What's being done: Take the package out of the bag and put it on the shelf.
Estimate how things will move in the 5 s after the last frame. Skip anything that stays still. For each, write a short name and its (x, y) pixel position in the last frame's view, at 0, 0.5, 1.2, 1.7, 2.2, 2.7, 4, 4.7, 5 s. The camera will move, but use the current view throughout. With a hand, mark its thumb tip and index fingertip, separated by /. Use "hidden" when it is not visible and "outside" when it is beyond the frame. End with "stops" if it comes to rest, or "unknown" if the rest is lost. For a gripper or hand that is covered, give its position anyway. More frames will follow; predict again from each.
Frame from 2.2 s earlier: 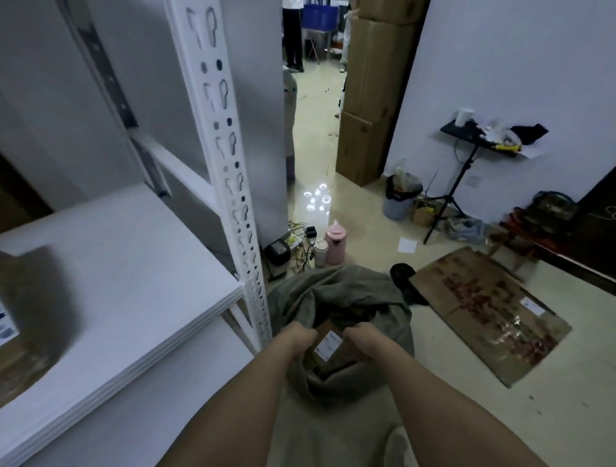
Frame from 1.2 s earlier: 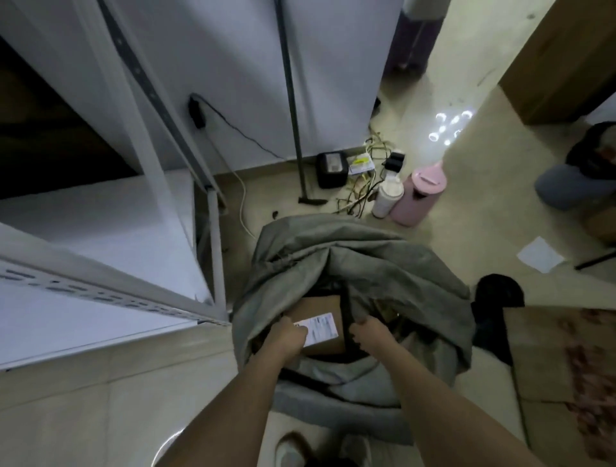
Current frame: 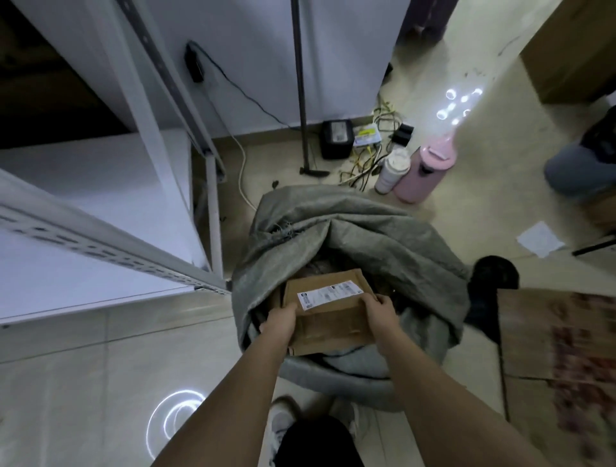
brown cardboard box marked 6-3: (329, 310) (373, 305) (571, 196) (334, 212) (346, 262) (456, 228) hidden hidden hidden
left hand: (292, 303)/(287, 312) (346, 319)/(321, 333) (495, 113)/(428, 268) (152, 165)/(228, 266) (143, 310)/(194, 332) unknown
right hand: (363, 292)/(373, 294) (395, 319)/(502, 259) unknown

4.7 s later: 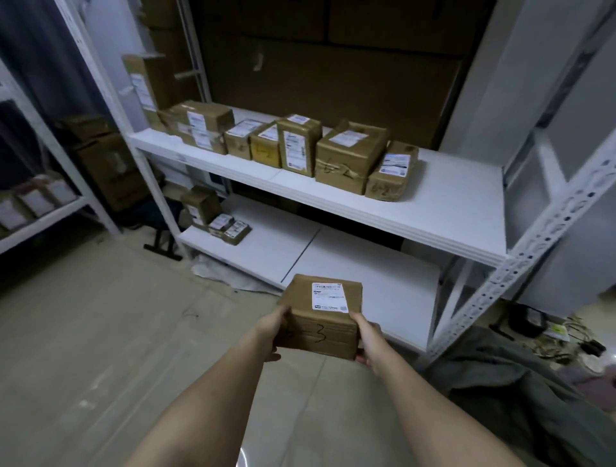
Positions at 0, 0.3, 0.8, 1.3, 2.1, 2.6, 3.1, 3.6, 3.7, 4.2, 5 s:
brown cardboard box marked 6-3: (321, 316) (276, 285) (231, 238) (206, 214) (220, 235) (240, 244) (248, 241) stops
left hand: (291, 305)/(280, 323) (246, 271)/(238, 291) (207, 221)/(200, 240) (185, 198)/(183, 212) (206, 230)/(203, 236) (224, 246)/(221, 247) (231, 244)/(230, 246) (233, 242)/(233, 244) (233, 241)/(233, 244) (209, 227)/(206, 226) (223, 211)/(222, 217)
right hand: (348, 312)/(352, 324) (297, 276)/(301, 289) (248, 231)/(251, 246) (220, 210)/(217, 222) (230, 239)/(224, 248) (246, 254)/(246, 258) (256, 252)/(256, 258) (258, 249)/(259, 255) (257, 249)/(258, 254) (234, 234)/(231, 237) (238, 230)/(232, 227)

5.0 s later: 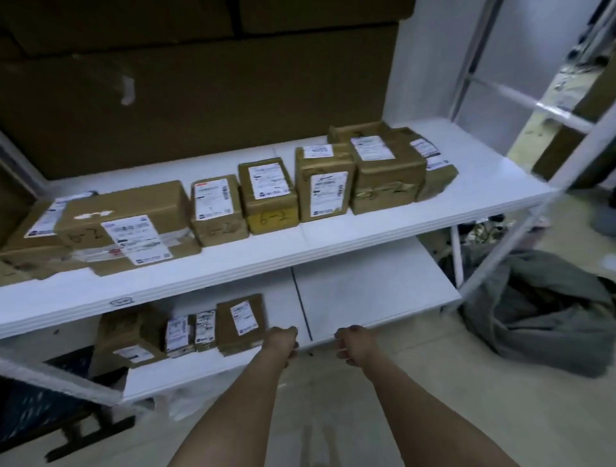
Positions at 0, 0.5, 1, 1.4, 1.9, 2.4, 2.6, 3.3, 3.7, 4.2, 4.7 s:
gray-green woven sack: (534, 310) (534, 310) (534, 310) (534, 310) (534, 310) (534, 310) (526, 298) (517, 297) (525, 291) (526, 291) (520, 292)
left hand: (294, 330)/(296, 338) (486, 293)/(477, 299) (578, 253)/(565, 262) (606, 230)/(607, 237) outside (567, 258)/(558, 261) (544, 276)/(532, 271) (513, 275)/(513, 263) (518, 261)/(525, 247) (504, 254)/(507, 245) (521, 265)/(515, 265)
right hand: (340, 339)/(341, 343) (541, 306)/(538, 311) outside/(615, 274) outside outside (578, 261)/(577, 264) (549, 282)/(546, 280) (538, 276)/(532, 266) (556, 253)/(542, 243) (550, 254)/(543, 253) (529, 258)/(526, 251)

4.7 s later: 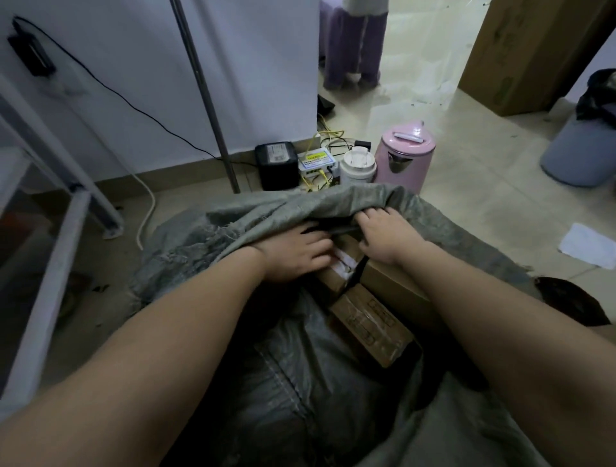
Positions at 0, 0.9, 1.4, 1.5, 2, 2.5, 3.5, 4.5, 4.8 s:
cardboard box with red-and-white tape marked 6-2: (341, 265) (311, 267) (303, 302) (310, 298) (306, 273) (303, 346) (239, 366) (296, 322) (349, 337)
gray-green woven sack: (337, 337) (329, 337) (336, 361) (334, 364) (322, 355) (326, 385) (311, 458) stops
left hand: (312, 263)/(310, 263) (273, 232)/(286, 211) (245, 224)/(269, 196) (234, 225)/(255, 198) (187, 312)/(203, 275) (176, 300)/(182, 268) (150, 277)/(213, 293) (258, 375)/(233, 311) (265, 359)/(255, 301)
right hand: (357, 240)/(355, 218) (310, 270)/(323, 226) (341, 262)/(340, 229) (349, 248)/(349, 224) (319, 220)/(339, 203) (333, 275)/(336, 247) (292, 410)/(271, 378) (383, 279)/(415, 274) (412, 266)/(426, 250)

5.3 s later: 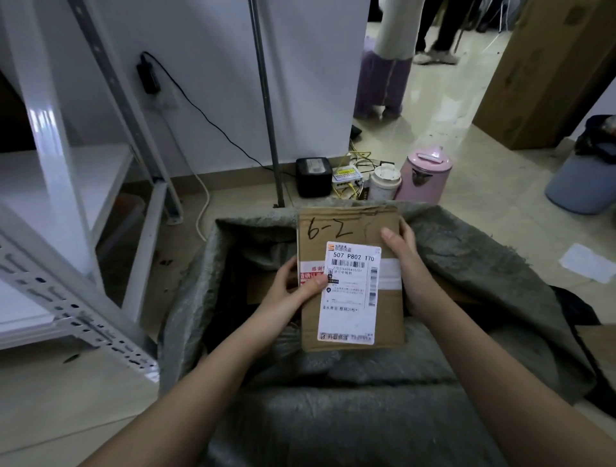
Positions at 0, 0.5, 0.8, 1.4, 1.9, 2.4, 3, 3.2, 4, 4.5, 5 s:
cardboard box with red-and-white tape marked 6-2: (350, 277) (328, 221) (317, 36) hidden hidden hidden hidden hidden hidden hidden hidden
left hand: (329, 279)/(308, 254) (314, 221)/(290, 225) (275, 26)/(254, 169) unknown
right hand: (376, 232)/(388, 213) (363, 225)/(354, 223) (395, 79)/(391, 130) unknown

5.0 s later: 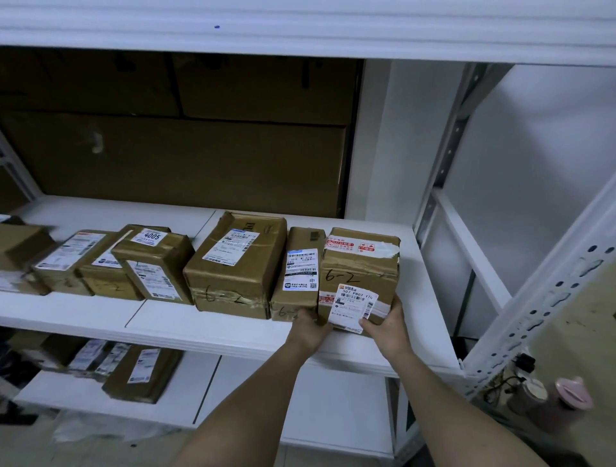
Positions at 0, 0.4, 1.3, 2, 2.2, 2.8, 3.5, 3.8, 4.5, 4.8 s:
gray-green woven sack: (501, 438) (501, 438) (501, 438) (501, 438) (501, 438) (501, 438) outside outside outside outside
left hand: (329, 325)/(329, 321) (326, 327)/(327, 318) (361, 408)/(356, 421) outside outside outside outside outside outside outside
right hand: (361, 323)/(381, 291) (363, 322)/(383, 291) (408, 407)/(412, 389) outside outside outside outside outside unknown

